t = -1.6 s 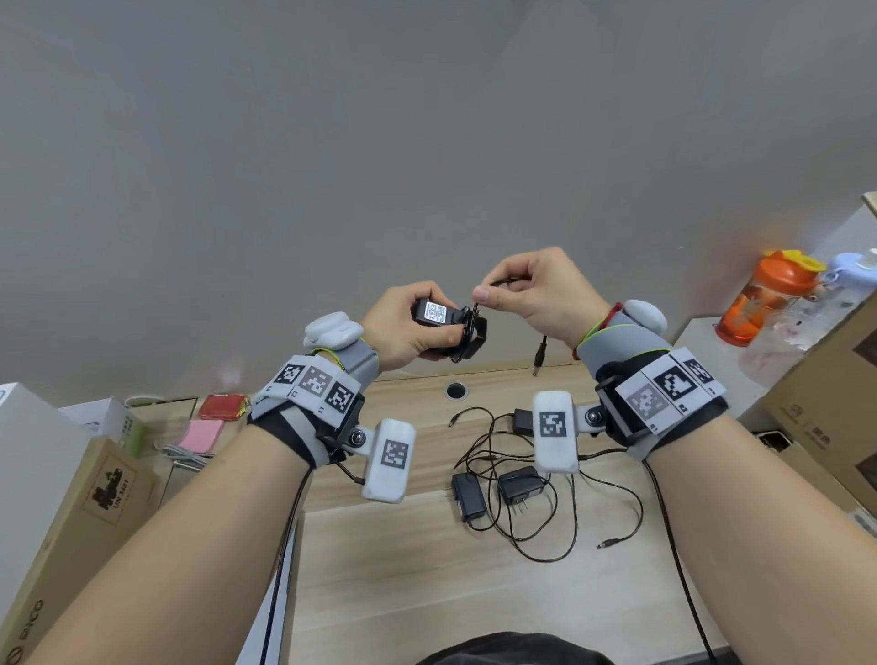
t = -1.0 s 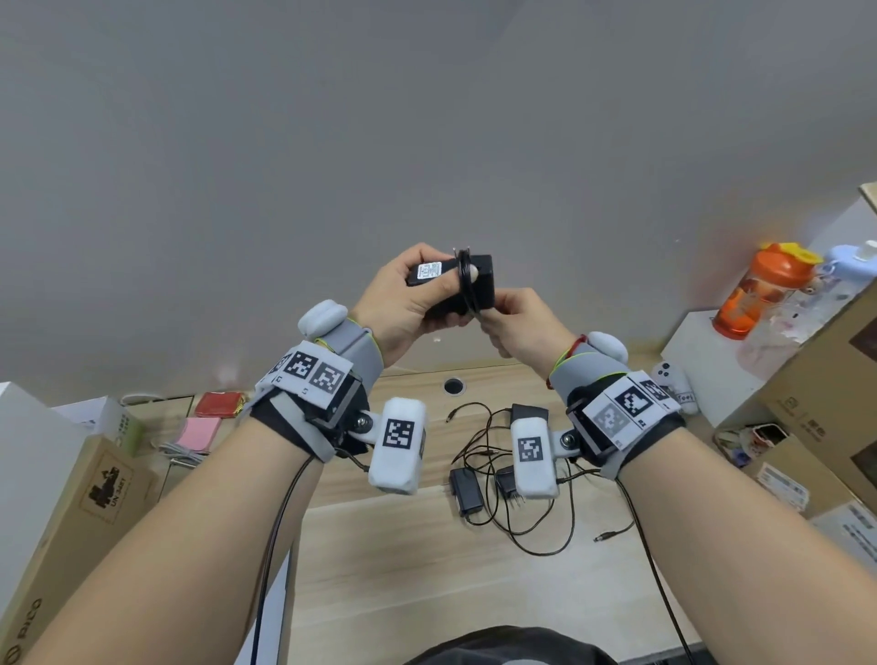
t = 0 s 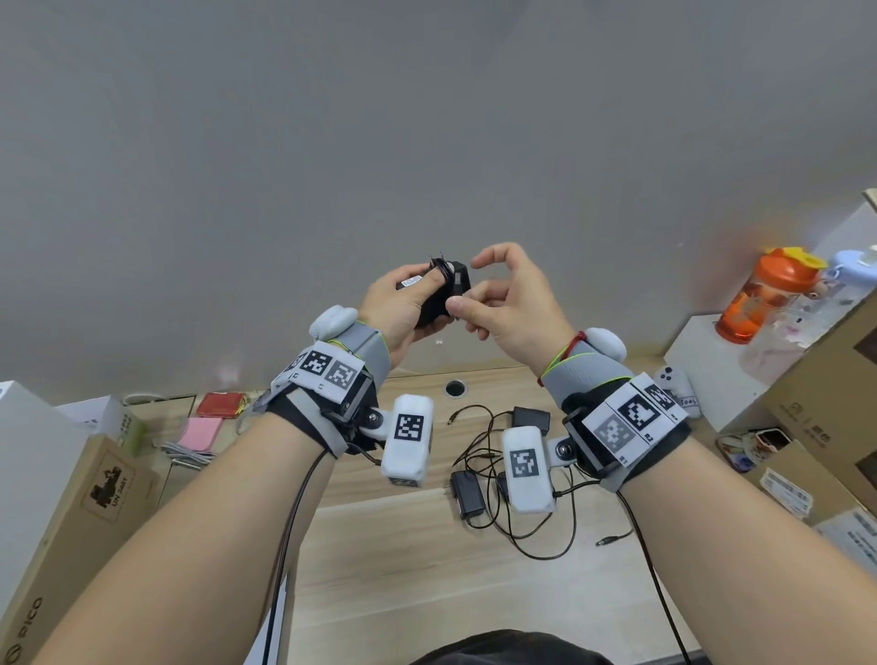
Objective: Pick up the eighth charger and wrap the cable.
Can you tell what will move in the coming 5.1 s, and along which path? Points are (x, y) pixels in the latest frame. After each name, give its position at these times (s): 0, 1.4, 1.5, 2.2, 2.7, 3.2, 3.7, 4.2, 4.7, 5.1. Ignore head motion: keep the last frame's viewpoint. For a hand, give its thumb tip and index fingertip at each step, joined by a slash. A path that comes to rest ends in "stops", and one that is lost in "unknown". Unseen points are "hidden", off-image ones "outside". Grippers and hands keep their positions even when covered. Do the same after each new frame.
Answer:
black charger with cable (eighth): (440, 289) (431, 301) (436, 304) (447, 311) (447, 316) (451, 319) (481, 336) (531, 397) (575, 428) (668, 485)
left hand: (441, 271)/(442, 270) (442, 263)/(443, 293) (448, 266)/(446, 296) (479, 310)/(461, 303) (473, 321)/(456, 300) (481, 329)/(462, 302) (507, 354)/(491, 323) (557, 425)/(543, 388) (600, 466)/(578, 418) (682, 517)/(655, 470)
right hand: (451, 304)/(474, 271) (458, 298)/(451, 272) (459, 300)/(458, 282) (475, 280)/(483, 271) (463, 286)/(476, 288) (465, 284)/(475, 296) (509, 309)/(495, 331) (554, 369)/(556, 386) (576, 418)/(566, 414) (671, 478)/(660, 469)

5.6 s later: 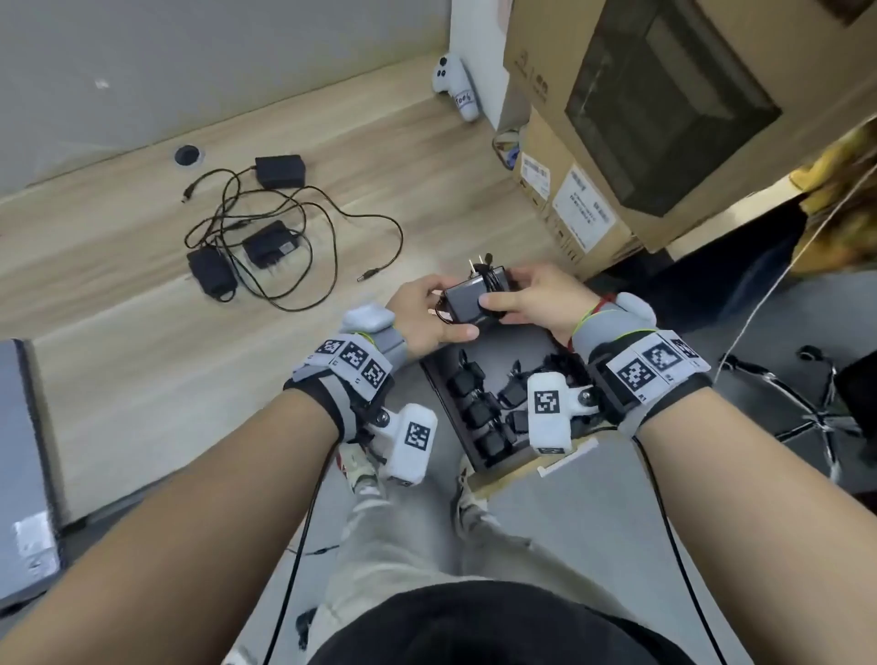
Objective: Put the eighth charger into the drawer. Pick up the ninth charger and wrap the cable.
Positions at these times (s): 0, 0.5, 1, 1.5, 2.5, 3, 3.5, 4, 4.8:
black charger with cable (eighth): (474, 295) (502, 378) (502, 362) (498, 361) (503, 374) hidden hidden hidden hidden
black charger with cable (ninth): (211, 271) (211, 271) (211, 271) (211, 271) (211, 271) (211, 271) (213, 268) (216, 271) outside
left hand: (475, 332)/(461, 293) (484, 399)/(479, 377) (474, 400)/(467, 390) (453, 402)/(455, 384) (467, 377)/(466, 371) (302, 287)/(292, 284) (207, 270)/(179, 275) (222, 282)/(183, 275) outside
right hand: (480, 299)/(479, 283) (510, 385)/(508, 370) (504, 368)/(511, 357) (505, 363)/(515, 355) (492, 349)/(486, 352) (344, 255)/(338, 263) (213, 262)/(208, 255) (219, 259)/(217, 252) outside/(25, 195)

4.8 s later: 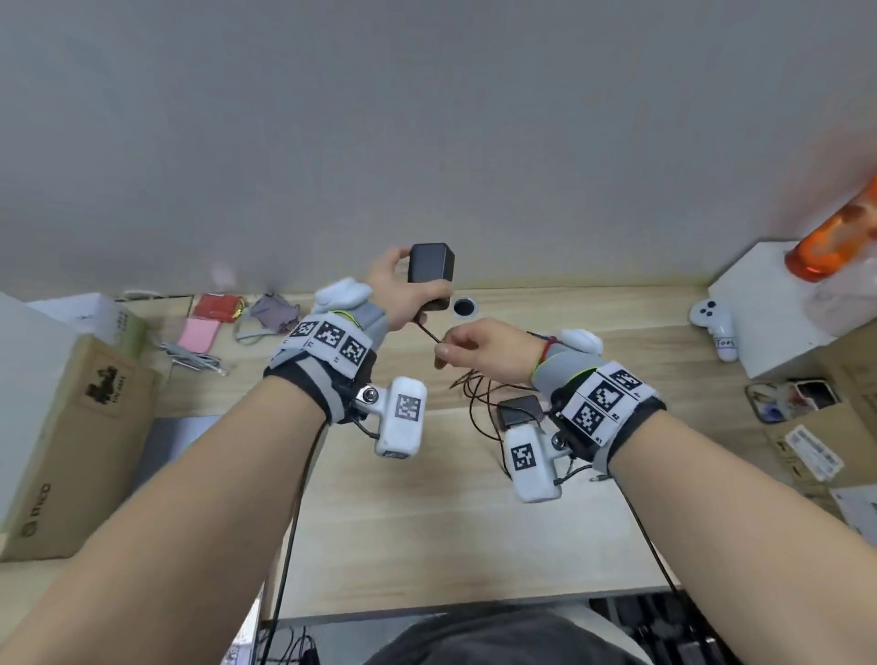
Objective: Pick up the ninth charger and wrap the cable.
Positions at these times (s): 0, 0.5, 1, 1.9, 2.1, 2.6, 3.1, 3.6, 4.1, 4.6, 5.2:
black charger with cable (ninth): (430, 271) (443, 180) (455, 180) (429, 212) (437, 227) (465, 215) (438, 173) (435, 205) (470, 192) (424, 185) (467, 197)
left hand: (447, 286)/(414, 251) (455, 156)/(430, 200) (477, 132)/(474, 163) (466, 201)/(441, 199) (472, 229)/(448, 220) (491, 216)/(475, 206) (459, 154)/(421, 157) (464, 218)/(428, 198) (495, 199)/(460, 177) (462, 187)/(413, 175) (488, 217)/(454, 186)
right hand: (436, 348)/(440, 369) (483, 194)/(476, 224) (489, 155)/(483, 180) (475, 204)/(486, 225) (483, 183)/(503, 204) (484, 165)/(489, 201) (447, 220)/(434, 242) (460, 177)/(479, 195) (479, 187)/(489, 215) (450, 208)/(452, 234) (482, 149)/(489, 172)

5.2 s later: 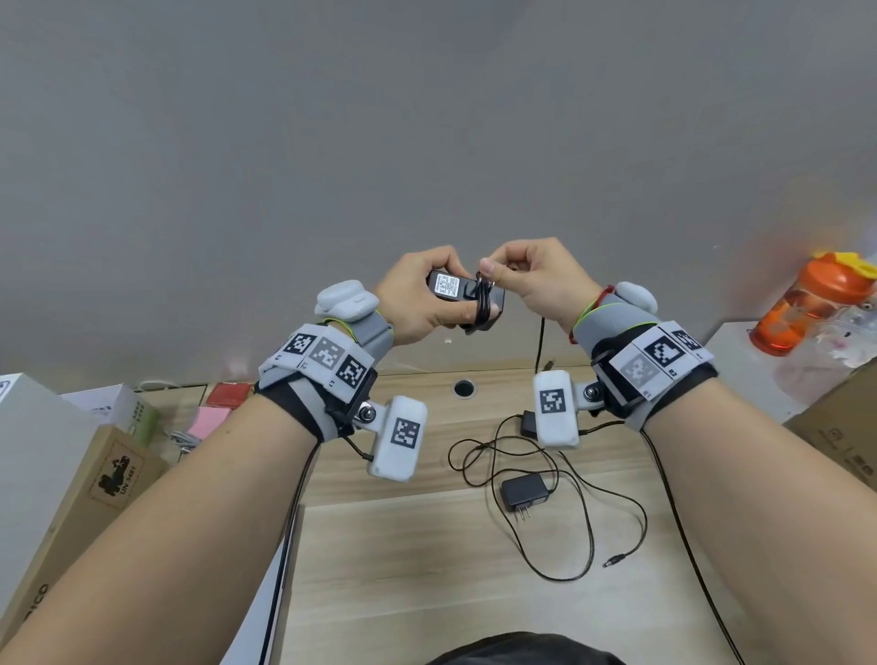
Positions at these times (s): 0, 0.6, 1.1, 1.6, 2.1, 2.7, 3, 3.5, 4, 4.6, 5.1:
black charger with cable (ninth): (466, 296) (435, 262) (447, 311) (464, 280) (437, 272) (446, 273) (453, 274) (464, 286) (448, 287) (459, 301) (462, 306)
left hand: (486, 314)/(458, 291) (460, 259)/(428, 257) (474, 320)/(439, 305) (485, 270)/(459, 270) (426, 252)/(438, 252) (439, 250)/(445, 241) (444, 254)/(450, 243) (463, 263)/(460, 268) (448, 248)/(458, 273) (486, 303)/(469, 297) (485, 289)/(467, 302)
right hand: (478, 263)/(484, 280) (450, 303)/(444, 320) (478, 264)/(482, 276) (482, 282)/(486, 307) (463, 303)/(462, 313) (451, 297)/(460, 304) (460, 282)/(477, 306) (483, 270)/(495, 260) (472, 268)/(469, 266) (482, 259)/(491, 274) (477, 258)/(494, 277)

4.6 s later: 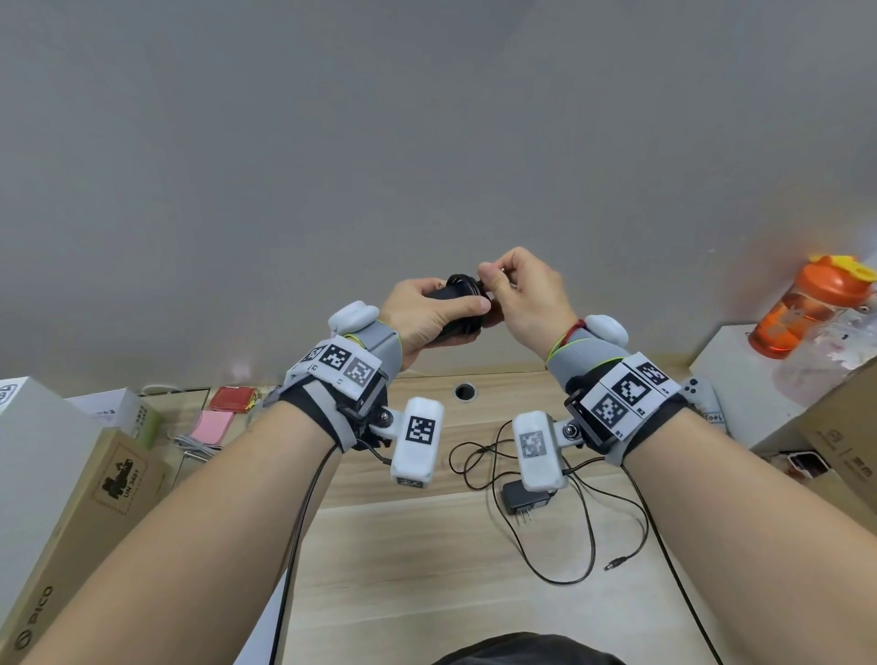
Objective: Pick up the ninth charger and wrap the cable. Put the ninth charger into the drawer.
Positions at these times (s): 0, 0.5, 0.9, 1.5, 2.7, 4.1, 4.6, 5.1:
black charger with cable (ninth): (459, 304) (462, 309) (462, 315) (541, 367) (794, 648) outside outside outside
left hand: (486, 305)/(469, 300) (485, 292)/(467, 305) (475, 308)/(470, 309) (570, 389)/(546, 366) outside/(779, 624) outside outside outside
right hand: (482, 263)/(491, 277) (477, 262)/(493, 280) (478, 275)/(488, 284) (548, 341)/(565, 352) (815, 648)/(817, 624) outside outside outside

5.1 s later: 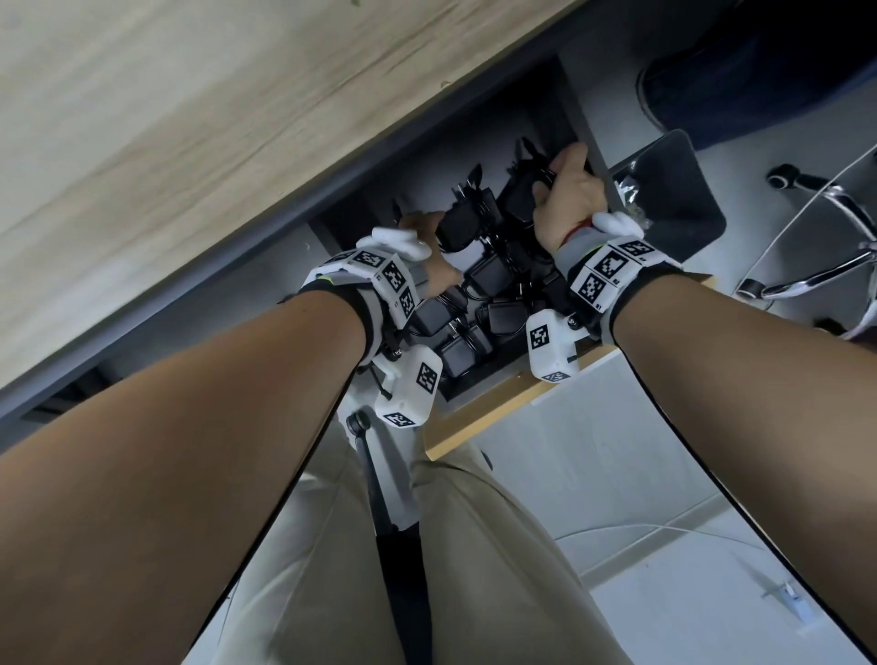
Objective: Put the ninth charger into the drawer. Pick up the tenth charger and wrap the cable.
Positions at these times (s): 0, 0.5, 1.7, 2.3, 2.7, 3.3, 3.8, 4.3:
left hand: (454, 270)/(438, 227) (469, 270)/(448, 232) outside outside unknown
right hand: (547, 182)/(566, 164) (539, 197)/(549, 176) outside outside unknown

